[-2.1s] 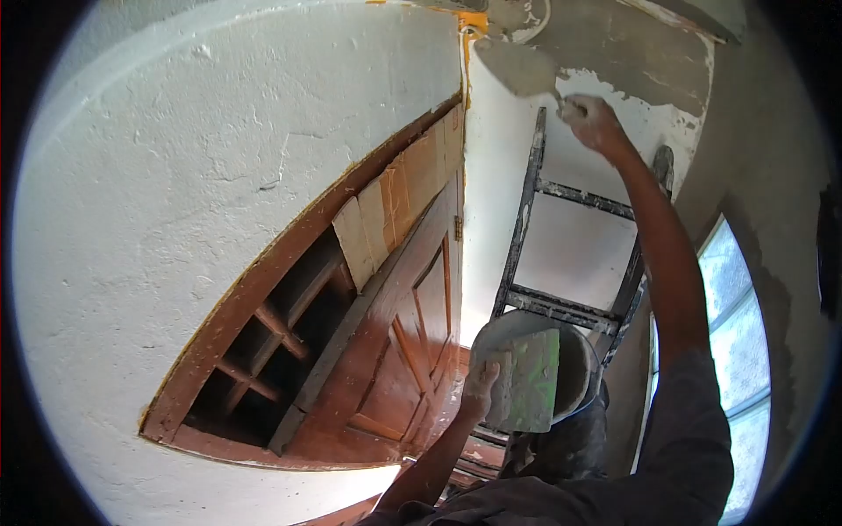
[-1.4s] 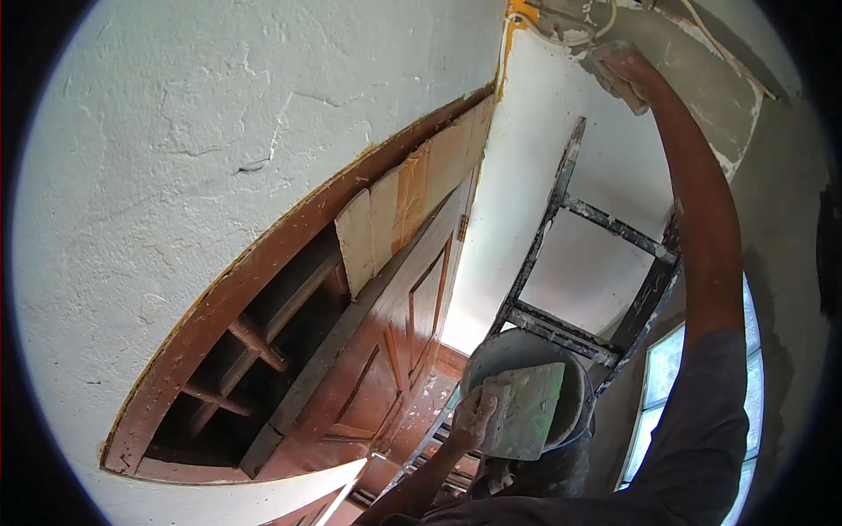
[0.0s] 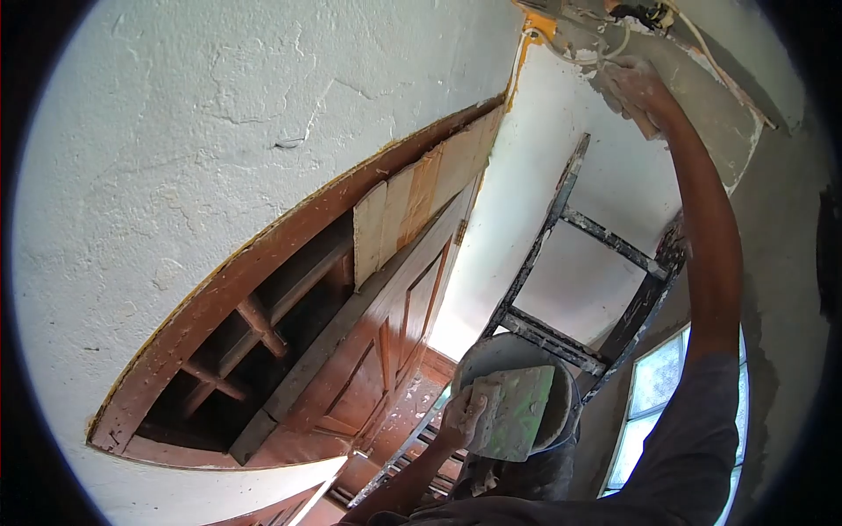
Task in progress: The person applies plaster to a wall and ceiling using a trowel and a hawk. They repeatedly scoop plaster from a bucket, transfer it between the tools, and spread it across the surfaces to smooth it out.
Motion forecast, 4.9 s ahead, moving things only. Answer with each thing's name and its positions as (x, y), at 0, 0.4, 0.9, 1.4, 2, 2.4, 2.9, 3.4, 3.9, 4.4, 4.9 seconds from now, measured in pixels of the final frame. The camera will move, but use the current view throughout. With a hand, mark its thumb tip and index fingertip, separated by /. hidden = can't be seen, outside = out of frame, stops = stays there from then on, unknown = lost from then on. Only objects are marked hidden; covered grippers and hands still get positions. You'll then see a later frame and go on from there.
pointed plastering trowel: (601, 63) (627, 161) (523, 385) (493, 392) (501, 416) (502, 419) (512, 421) (529, 402) (528, 422) (525, 460) (537, 406)
green plaster hawk board: (510, 413) (498, 400) (433, 350) (450, 358) (451, 360) (454, 360) (459, 360) (479, 365) (493, 375) (524, 385) (469, 380)
left hand: (484, 397)/(484, 389) (452, 388)/(463, 376) (421, 358)/(442, 354) (426, 358)/(446, 345) (423, 358)/(444, 346) (422, 361)/(441, 348) (425, 358)/(443, 344) (436, 352)/(451, 347) (450, 364)/(465, 359) (487, 352)/(497, 349) (438, 362)/(454, 354)
right hand: (605, 66)/(606, 67) (651, 208)/(637, 211) (533, 399)/(541, 393) (514, 407)/(516, 405) (533, 413)/(534, 410) (529, 418)/(524, 415) (544, 417)/(534, 407) (543, 418)/(545, 407) (539, 438)/(544, 430) (526, 459)/(531, 452) (529, 437)/(535, 433)

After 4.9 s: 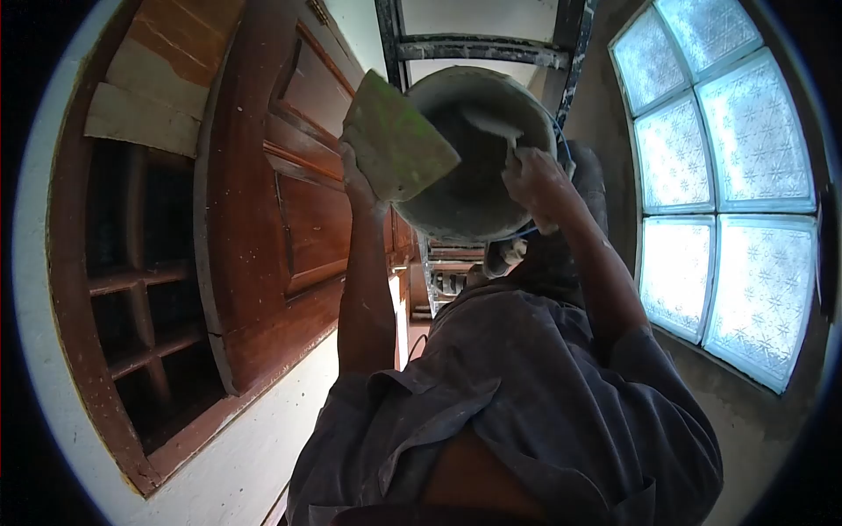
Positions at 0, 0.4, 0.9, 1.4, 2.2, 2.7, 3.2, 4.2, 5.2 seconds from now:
pointed plastering trowel: (497, 129) (503, 163) (518, 169) (503, 184) (483, 157) (493, 107) (513, 117) (439, 42) hidden
green plaster hawk board: (396, 139) (411, 120) (435, 104) (456, 104) (373, 89) (380, 135) (314, 97) (277, 81) (333, 159)
left hand: (344, 143)/(362, 124) (348, 119)/(367, 101) (369, 94)/(394, 88) (397, 95)/(416, 109) (322, 114)/(337, 100) (309, 136)/(335, 114) (246, 112)/(283, 78) (221, 110)/(239, 87) (288, 182)/(303, 160)
right hand: (509, 173)/(517, 164) (510, 182)/(507, 171) (515, 197)/(523, 193) (506, 213)/(510, 200) (525, 183)/(498, 193) (522, 210)/(504, 190) (572, 183)/(576, 170) (533, 93)/(535, 63) unknown

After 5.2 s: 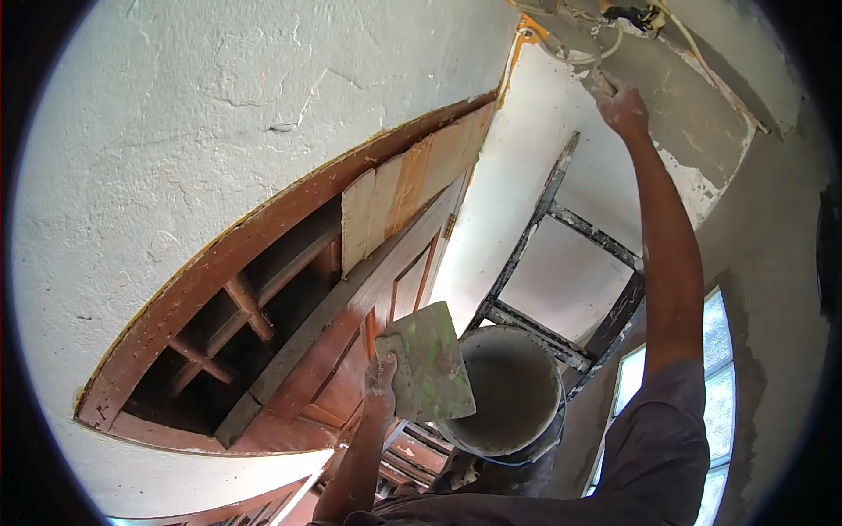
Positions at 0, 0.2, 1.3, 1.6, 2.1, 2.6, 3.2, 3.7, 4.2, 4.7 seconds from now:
pointed plastering trowel: (583, 63) (603, 74) (603, 84) (594, 47) (602, 59) (521, 273) (539, 321) (590, 114) (598, 62) (584, 41)
green plaster hawk board: (426, 364) (427, 367) (432, 373) (431, 378) (426, 383) (426, 360) (416, 311) (446, 361) (413, 378) (421, 382)
left hand: (390, 356)/(402, 347) (392, 356)/(406, 346) (397, 361)/(409, 352) (396, 367)/(405, 356) (392, 371)/(402, 361) (380, 341)/(406, 329) (367, 310)/(378, 283) (409, 359)/(406, 326) (376, 374)/(384, 354) (386, 375)/(393, 357)
right hand: (594, 89)/(602, 74) (613, 98)/(622, 81) (614, 109)/(618, 91) (614, 77)/(613, 58) (615, 88)/(619, 69) (570, 344)/(555, 345) (573, 372)/(573, 363) (614, 172)/(620, 163) (607, 88)/(616, 69) (606, 77)/(612, 61)

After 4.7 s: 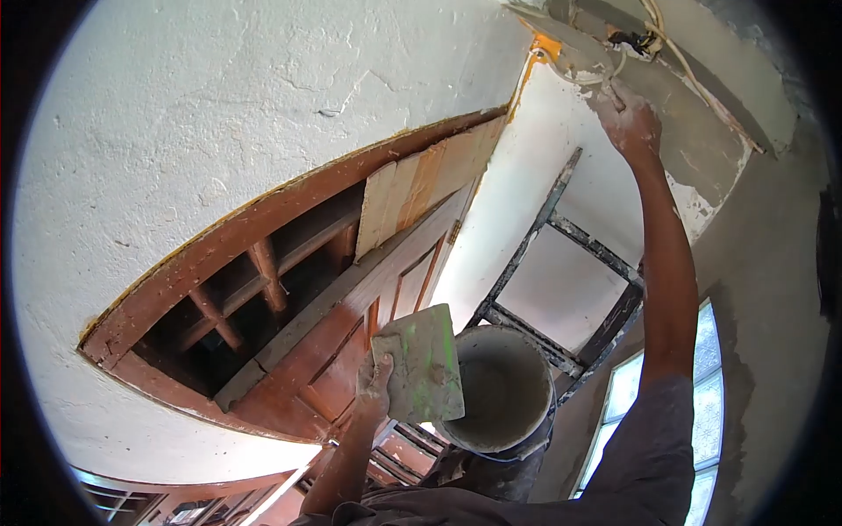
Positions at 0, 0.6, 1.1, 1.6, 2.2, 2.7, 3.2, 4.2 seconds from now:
pointed plastering trowel: (587, 63) (468, 367) (562, 339) (537, 357) (599, 241) (565, 99) (551, 64) (561, 61)
green plaster hawk board: (420, 366) (422, 370) (449, 306) (458, 265) (473, 335) (441, 387) (417, 398) (421, 394)
left hand: (388, 355)/(395, 341) (392, 334)/(410, 324) (400, 293)/(418, 277) (411, 258)/(418, 240) (439, 325)/(445, 314) (413, 378)/(415, 369) (387, 390)/(389, 379) (390, 387)/(394, 377)
right hand: (604, 95)/(611, 81) (518, 399)/(500, 406) (564, 404)/(564, 393) (566, 398)/(571, 377) (595, 298)/(609, 276) (548, 129)/(548, 122) (537, 80)/(536, 74) (551, 67)/(547, 66)

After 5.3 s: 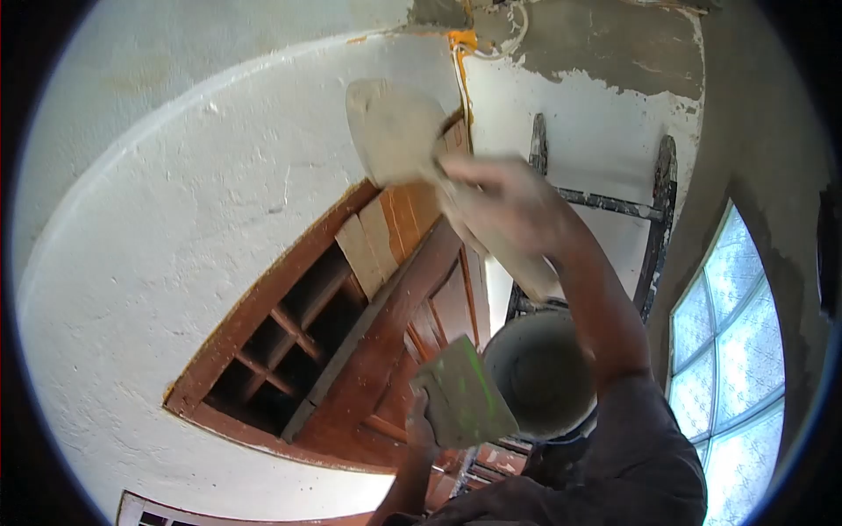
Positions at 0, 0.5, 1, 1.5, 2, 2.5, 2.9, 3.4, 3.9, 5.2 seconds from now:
pointed plastering trowel: (408, 142) (562, 362) (592, 336) (613, 336) (572, 319) (710, 95) (715, 29) outside outside outside
green plaster hawk board: (463, 394) (430, 352) (444, 323) (468, 266) (491, 250) (503, 326) (472, 361) (474, 367) (464, 372) (490, 362)
left hand: (422, 392)/(440, 382) (385, 339)/(408, 327) (391, 329)/(405, 308) (412, 275)/(426, 255) (463, 268)/(451, 249) (466, 325)/(472, 309) (437, 356)/(439, 343) (440, 363)/(441, 350) (433, 372)/(431, 354) (455, 359)/(457, 346)
right hand: (453, 203)/(442, 203) (608, 374)/(599, 361) (581, 396)/(580, 377) (594, 398)/(592, 392) (575, 379)/(566, 384) (702, 166)/(701, 151) (709, 73)/(723, 61) (682, 31)/(689, 27) (709, 18)/(713, 17) (662, 26)/(666, 12)

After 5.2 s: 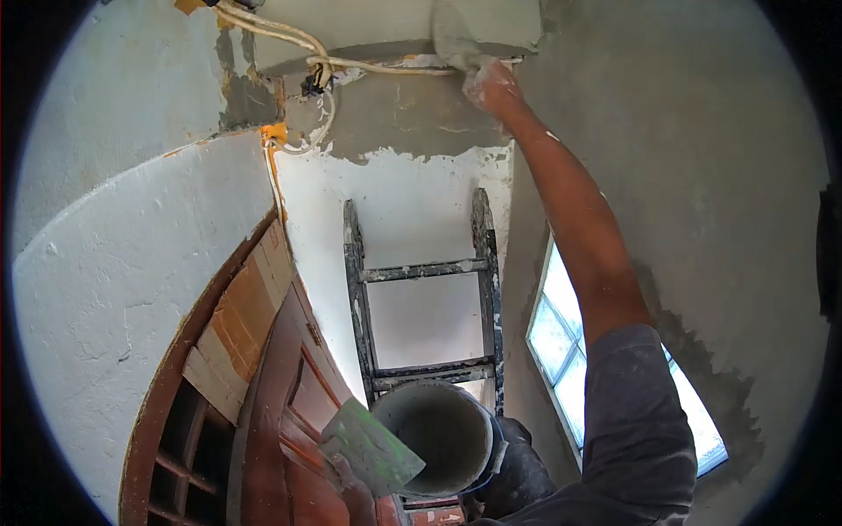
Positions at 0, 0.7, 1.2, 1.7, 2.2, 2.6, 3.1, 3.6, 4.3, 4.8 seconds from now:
pointed plastering trowel: (458, 42) (480, 43) (412, 40) (472, 37) (520, 38) (504, 38) (413, 44) (359, 31) (484, 35) (365, 32)
left hand: (336, 457)/(333, 444) (334, 457)/(331, 445) (338, 453)/(334, 440) (332, 464)/(329, 451) (334, 463)/(331, 451) (331, 456)/(327, 444) (342, 441)/(341, 430) (327, 454)/(325, 442) (337, 448)/(334, 435) (333, 456)/(332, 444)
right hand: (469, 89)/(475, 73) (480, 93)/(487, 82) (427, 80)/(432, 73) (494, 80)/(498, 73) (521, 78)/(527, 71) (513, 75)/(517, 72) (438, 59)/(439, 59) (386, 46)/(388, 46) (504, 54)/(507, 51) (388, 44)/(391, 29)

